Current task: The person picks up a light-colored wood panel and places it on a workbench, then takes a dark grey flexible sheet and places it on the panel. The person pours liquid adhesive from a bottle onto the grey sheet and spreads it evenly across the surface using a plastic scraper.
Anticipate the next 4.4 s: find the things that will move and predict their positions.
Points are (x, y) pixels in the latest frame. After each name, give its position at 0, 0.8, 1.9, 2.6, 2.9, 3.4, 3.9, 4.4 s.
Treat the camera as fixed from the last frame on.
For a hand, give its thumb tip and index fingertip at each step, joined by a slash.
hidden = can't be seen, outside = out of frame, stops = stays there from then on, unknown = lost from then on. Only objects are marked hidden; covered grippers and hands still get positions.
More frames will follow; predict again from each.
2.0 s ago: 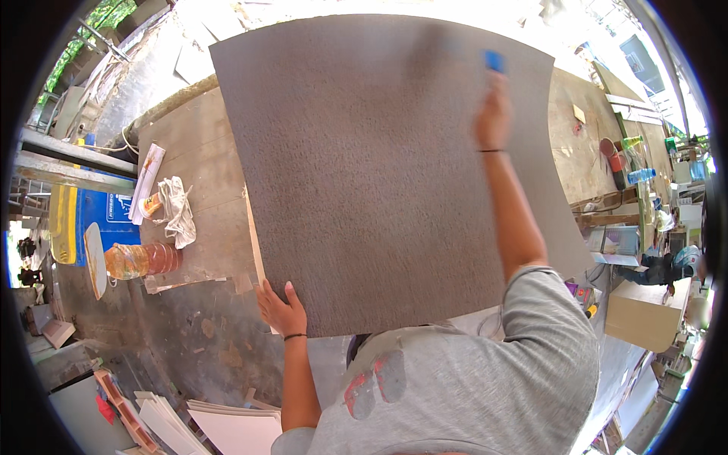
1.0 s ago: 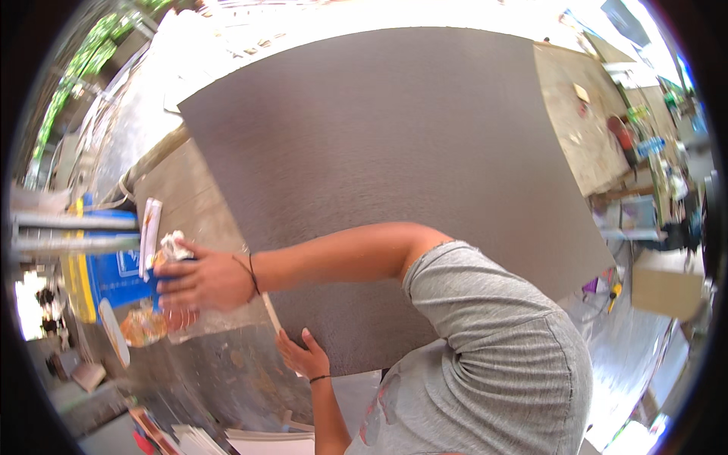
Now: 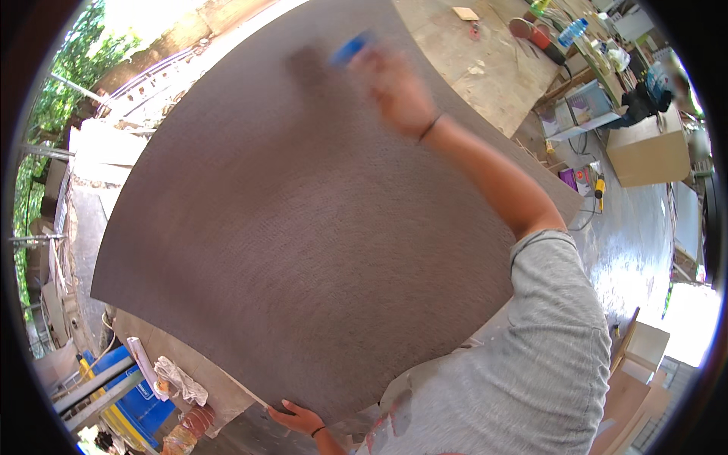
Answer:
dark grey flexible sheet: (313, 210) (329, 214) (287, 223) (311, 221) stops
blue plastic scraper: (353, 50) (471, 83) stops
plastic bottle of amber adhesive: (188, 432) (188, 432) (188, 432) (187, 429) outside outside outside (220, 448)
white glue-stained scraper: outside outside outside (166, 453) outside hidden (608, 204) (613, 201)
left hand: (282, 403)/(268, 407) (279, 396)/(266, 403) (227, 406)/(217, 408) (185, 413)/(177, 419) outside outside outside/(229, 443) (229, 428)/(185, 390)
right hand: (377, 89)/(368, 65) (469, 126)/(480, 114) (498, 197)/(497, 163) (508, 377)/(519, 355) (448, 424)/(438, 407) outside (612, 210)/(602, 190) (615, 220)/(608, 205)

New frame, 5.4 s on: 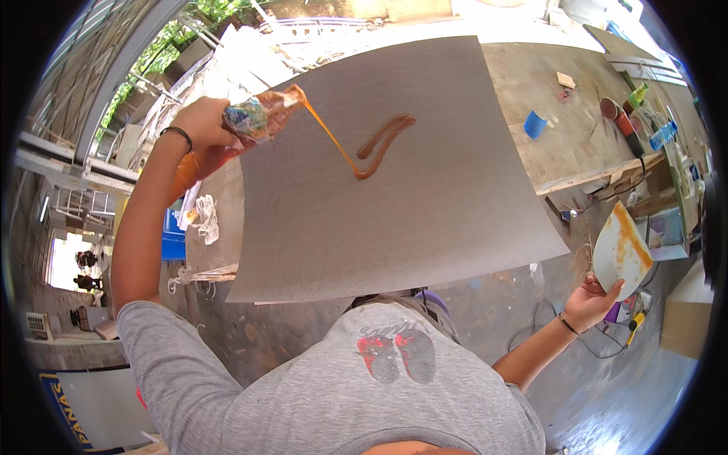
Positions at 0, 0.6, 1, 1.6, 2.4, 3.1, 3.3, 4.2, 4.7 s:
dark grey flexible sheet: (387, 171) (387, 171) (387, 171) (387, 171) (374, 160) (392, 174) (394, 185) stops
plastic bottle of amber adhesive: (227, 131) (191, 185) (164, 203) (169, 239) (168, 250) stops
white glue-stained scraper: (621, 253) (335, 121) (234, 189) (365, 208) (355, 229) (348, 216) (341, 218) (313, 122) (235, 118)
left hand: (232, 144)/(223, 118) (200, 198)/(185, 179) (173, 206)/(166, 188) (181, 238)/(171, 242) (263, 170)/(249, 162) (274, 148)/(265, 141) (277, 150)/(263, 140) (277, 165)/(264, 154) (279, 166)/(265, 154)
right hand: (623, 283)/(622, 268) (384, 132)/(380, 106) (289, 179)/(269, 170) (404, 204)/(419, 191) (396, 235)/(414, 223) (393, 227)/(413, 216) (389, 231)/(411, 218) (324, 105)/(336, 105) (247, 123)/(253, 120)

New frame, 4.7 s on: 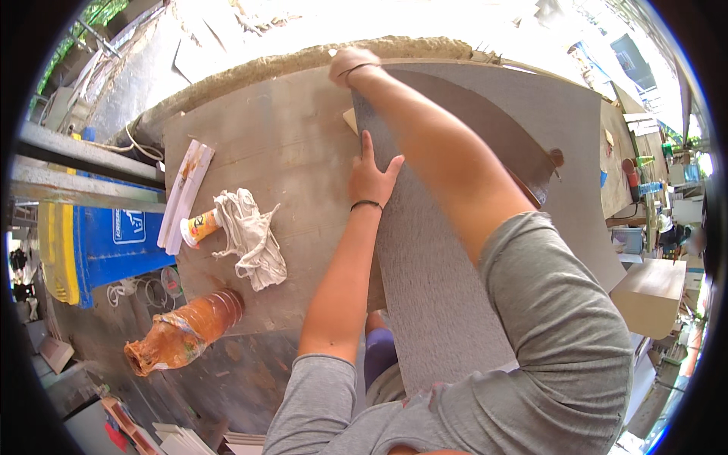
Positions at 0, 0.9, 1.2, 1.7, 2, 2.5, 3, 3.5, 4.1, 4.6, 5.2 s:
dark grey flexible sheet: (495, 205) (495, 210) (488, 200) (480, 205) (492, 209) (491, 194) (496, 202) (500, 193) (499, 187) (502, 192) (494, 206)
white glue-stained scraper: (339, 57) (421, 116) (297, 139) (545, 194) (464, 149) (364, 175) (496, 184) (340, 247) (490, 206) (394, 283) (419, 254)
left hand: (399, 161)/(364, 132) (398, 202)/(361, 181) (401, 273)/(378, 277) (402, 273)/(382, 281) (407, 308)/(386, 313) (401, 302)/(381, 306) (406, 328)/(388, 334) (406, 334)/(389, 346) (397, 356)/(395, 363) (396, 352)/(391, 357) (396, 352)/(391, 357)
right hand: (341, 73)/(342, 70) (415, 111)/(416, 104) (317, 147)/(311, 139) (544, 187)/(545, 175) (461, 147)/(457, 135) (396, 196)/(382, 173) (495, 183)/(492, 167) (378, 260)/(362, 239) (489, 206)/(483, 192) (409, 290)/(400, 273) (433, 270)/(429, 261)

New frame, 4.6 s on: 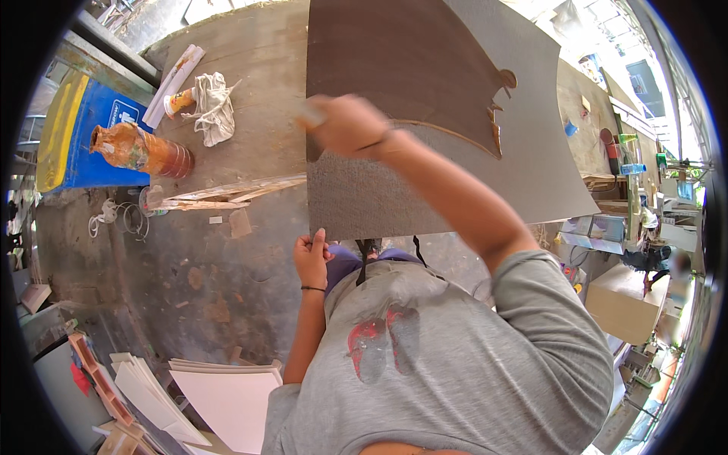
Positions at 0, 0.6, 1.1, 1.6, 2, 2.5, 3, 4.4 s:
dark grey flexible sheet: (449, 102) (438, 113) (434, 106) (429, 119) (431, 124) (438, 120) (449, 120) (452, 127)
white glue-stained scraper: (313, 118) (348, 119) (416, 112) (344, 161) (318, 200) (316, 301) (390, 201) (402, 150)
left hand: (321, 230)/(318, 240) (321, 228)/(317, 238) (322, 226)/(320, 235) (387, 240)/(386, 246) (429, 225)/(435, 233) (425, 227)/(420, 221) (410, 224)/(418, 229) (427, 221)/(434, 228)
right hand: (323, 124)/(321, 115) (360, 134)/(360, 131) (422, 126)/(417, 114) (365, 180)/(353, 165) (345, 212)/(323, 200) (347, 286)/(322, 287) (423, 204)/(407, 187) (420, 179)/(404, 156)

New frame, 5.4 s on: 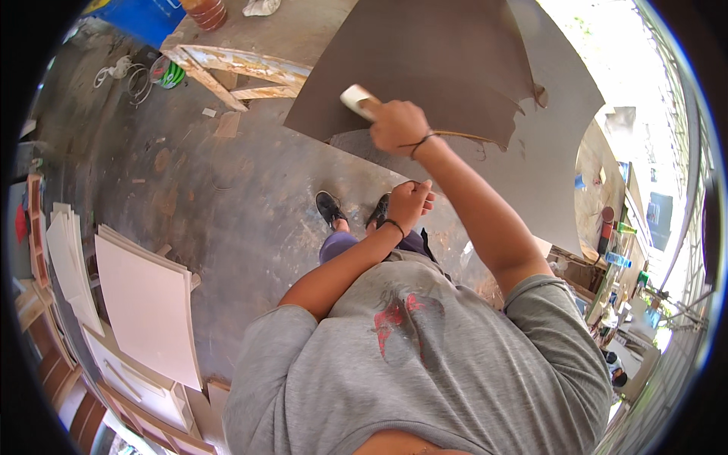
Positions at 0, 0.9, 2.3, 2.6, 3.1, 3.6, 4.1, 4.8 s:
dark grey flexible sheet: (466, 102) (494, 113) (480, 110) (480, 105) (478, 107) (485, 123) (491, 118) (512, 130)
white glue-stained scraper: (361, 102) (513, 95) (485, 97) (375, 133) (507, 111) (398, 176) (524, 129) (545, 116)
left hand: (428, 184)/(428, 195) (457, 199)/(453, 209) (462, 200)/(459, 210) (464, 199)/(461, 208) (463, 194)/(461, 204) (464, 197)/(458, 202) (486, 206)/(473, 207) (511, 225)/(506, 231)
right hand: (380, 127)/(365, 110) (524, 112)/(517, 97) (489, 110)/(482, 99) (404, 150)/(392, 139) (522, 129)/(510, 112) (435, 186)/(412, 175) (531, 144)/(521, 127) (542, 120)/(537, 111)

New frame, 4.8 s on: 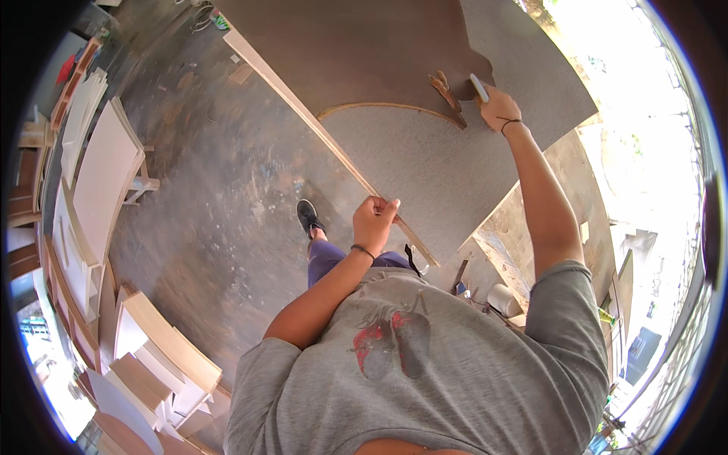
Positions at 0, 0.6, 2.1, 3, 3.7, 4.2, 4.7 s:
dark grey flexible sheet: (409, 80) (415, 87) (420, 93) (441, 118) (429, 117) (439, 124) (443, 126)
white glue-stained scraper: (479, 90) (311, 127) (340, 212) (479, 125) (394, 189) (424, 196) (437, 256)
left hand: (394, 201)/(388, 210) (394, 209)/(393, 219) (427, 238)/(422, 244) (427, 243)/(423, 251) (427, 247)/(424, 255) (432, 253)/(429, 258) (371, 241)/(374, 243)
right hand: (472, 90)/(469, 84) (340, 139)/(333, 128) (374, 221)/(353, 205) (488, 142)/(482, 127) (435, 199)/(420, 188) (455, 209)/(435, 197) (461, 256)/(442, 257)

